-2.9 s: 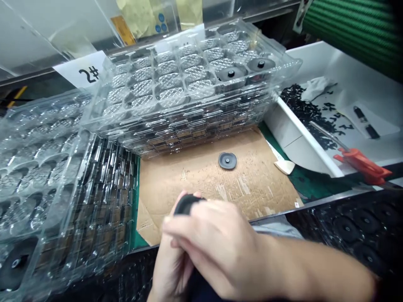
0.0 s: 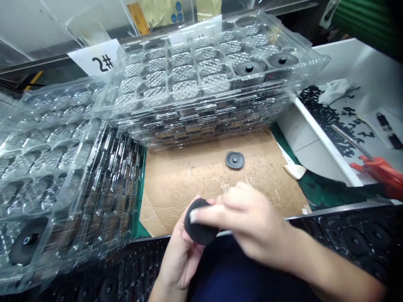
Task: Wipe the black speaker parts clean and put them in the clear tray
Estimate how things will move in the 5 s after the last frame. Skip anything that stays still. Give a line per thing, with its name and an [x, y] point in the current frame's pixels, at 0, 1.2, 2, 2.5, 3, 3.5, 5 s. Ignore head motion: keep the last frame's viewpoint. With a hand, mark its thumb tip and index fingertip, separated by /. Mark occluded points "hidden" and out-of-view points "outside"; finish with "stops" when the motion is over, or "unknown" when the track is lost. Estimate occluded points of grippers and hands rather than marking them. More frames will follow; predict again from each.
black oval speaker part: [201, 222] [224, 256] [208, 214] [199, 225] [188, 209] [179, 195] [180, 196]
cream wedge-shaped sponge: [196, 216] hidden [198, 224] [221, 223] [184, 235] [182, 182] [183, 178]
left hand: [189, 229]/[196, 200] [220, 232]/[243, 243] [202, 222]/[202, 196] [202, 237]/[188, 202] unknown
right hand: [230, 229]/[199, 228] [223, 258]/[206, 258] [227, 239]/[206, 221] [225, 234]/[204, 224] [200, 228]/[179, 232] [184, 181]/[176, 179] [187, 200]/[173, 196]

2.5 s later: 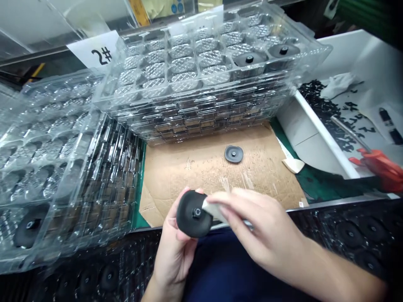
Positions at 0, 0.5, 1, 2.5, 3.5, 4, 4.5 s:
black oval speaker part: [195, 214] [184, 199] [176, 186] [177, 187] [219, 53] [213, 69] [213, 69]
cream wedge-shaped sponge: [215, 211] [180, 221] [180, 176] [181, 172] stops
right hand: [218, 219]/[199, 210] [194, 212]/[174, 217] [182, 174]/[174, 173] [183, 189]/[169, 186] [225, 38]/[235, 48] outside [375, 20]/[373, 10]

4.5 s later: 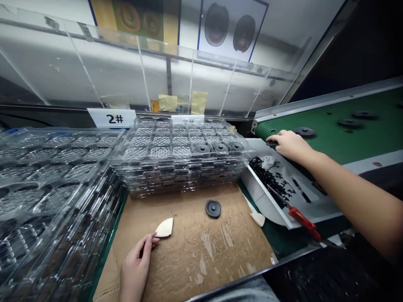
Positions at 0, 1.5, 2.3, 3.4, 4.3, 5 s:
black oval speaker part: [273, 143] [131, 267] [160, 256] [178, 264] [168, 265] [171, 270]
cream wedge-shaped sponge: [165, 228] [158, 232] [171, 237] [184, 240] outside [185, 247]
left hand: [153, 238]/[155, 237] [111, 288]/[126, 255] [152, 271]/[153, 246] [169, 274]/[169, 246] [168, 281]/[156, 249] [167, 280]/[161, 252]
right hand: [269, 145]/[268, 141] [160, 234]/[156, 225] [178, 243]/[168, 233] [201, 246]/[182, 245] [202, 301]/outside [197, 252]/[180, 253]

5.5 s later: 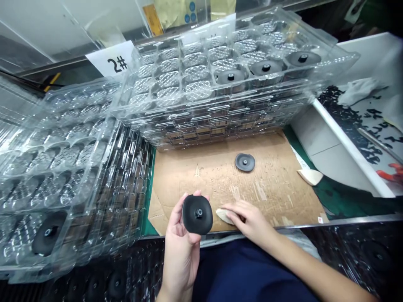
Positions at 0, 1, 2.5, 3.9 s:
black oval speaker part: [198, 215] [206, 233] hidden [213, 238]
cream wedge-shaped sponge: [226, 216] [199, 227] [188, 240] [212, 234]
left hand: [200, 230]/[185, 197] [207, 248]/[197, 206] unknown
right hand: [231, 210]/[222, 207] [229, 232]/[203, 238] [201, 242]/[188, 238] [238, 241]/[211, 243]

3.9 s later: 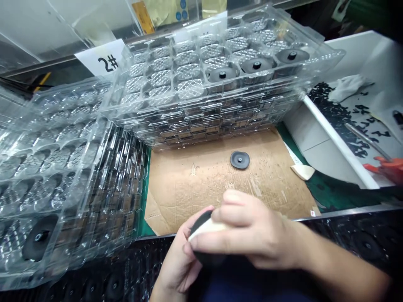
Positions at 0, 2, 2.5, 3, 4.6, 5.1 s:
black oval speaker part: [207, 236] [211, 239] [212, 218] hidden [209, 252] [208, 249]
cream wedge-shaped sponge: [205, 232] [178, 228] [227, 180] [204, 235] [181, 247] [228, 194]
left hand: [206, 234]/[212, 208] [194, 225]/[205, 206] [195, 223]/[210, 194] [203, 207]/[222, 215] [196, 247]/[203, 224] [194, 260]/[205, 214]
right hand: [229, 237]/[203, 241] [207, 233]/[183, 229] [231, 187]/[221, 175] [219, 246]/[199, 248] [219, 236]/[190, 240] [234, 202]/[220, 194]

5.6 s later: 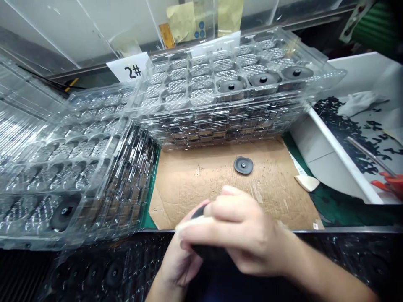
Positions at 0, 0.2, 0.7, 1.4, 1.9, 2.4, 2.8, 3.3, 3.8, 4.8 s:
black oval speaker part: [198, 220] [195, 214] [190, 213] [193, 221] [187, 214] [190, 219] [192, 223] [192, 225] [185, 209] [197, 233]
cream wedge-shaped sponge: [187, 226] [211, 238] [202, 224] [182, 217] [226, 207] [184, 226] [193, 236] [208, 195] [178, 223] [172, 217]
right hand: [216, 239]/[192, 238] [228, 235]/[210, 220] [211, 224]/[195, 212] [212, 231]/[190, 220] [231, 210]/[221, 199] [201, 246]/[179, 231] [206, 245]/[185, 235] [214, 190]/[205, 186] [189, 236]/[171, 222] [195, 215]/[176, 220]

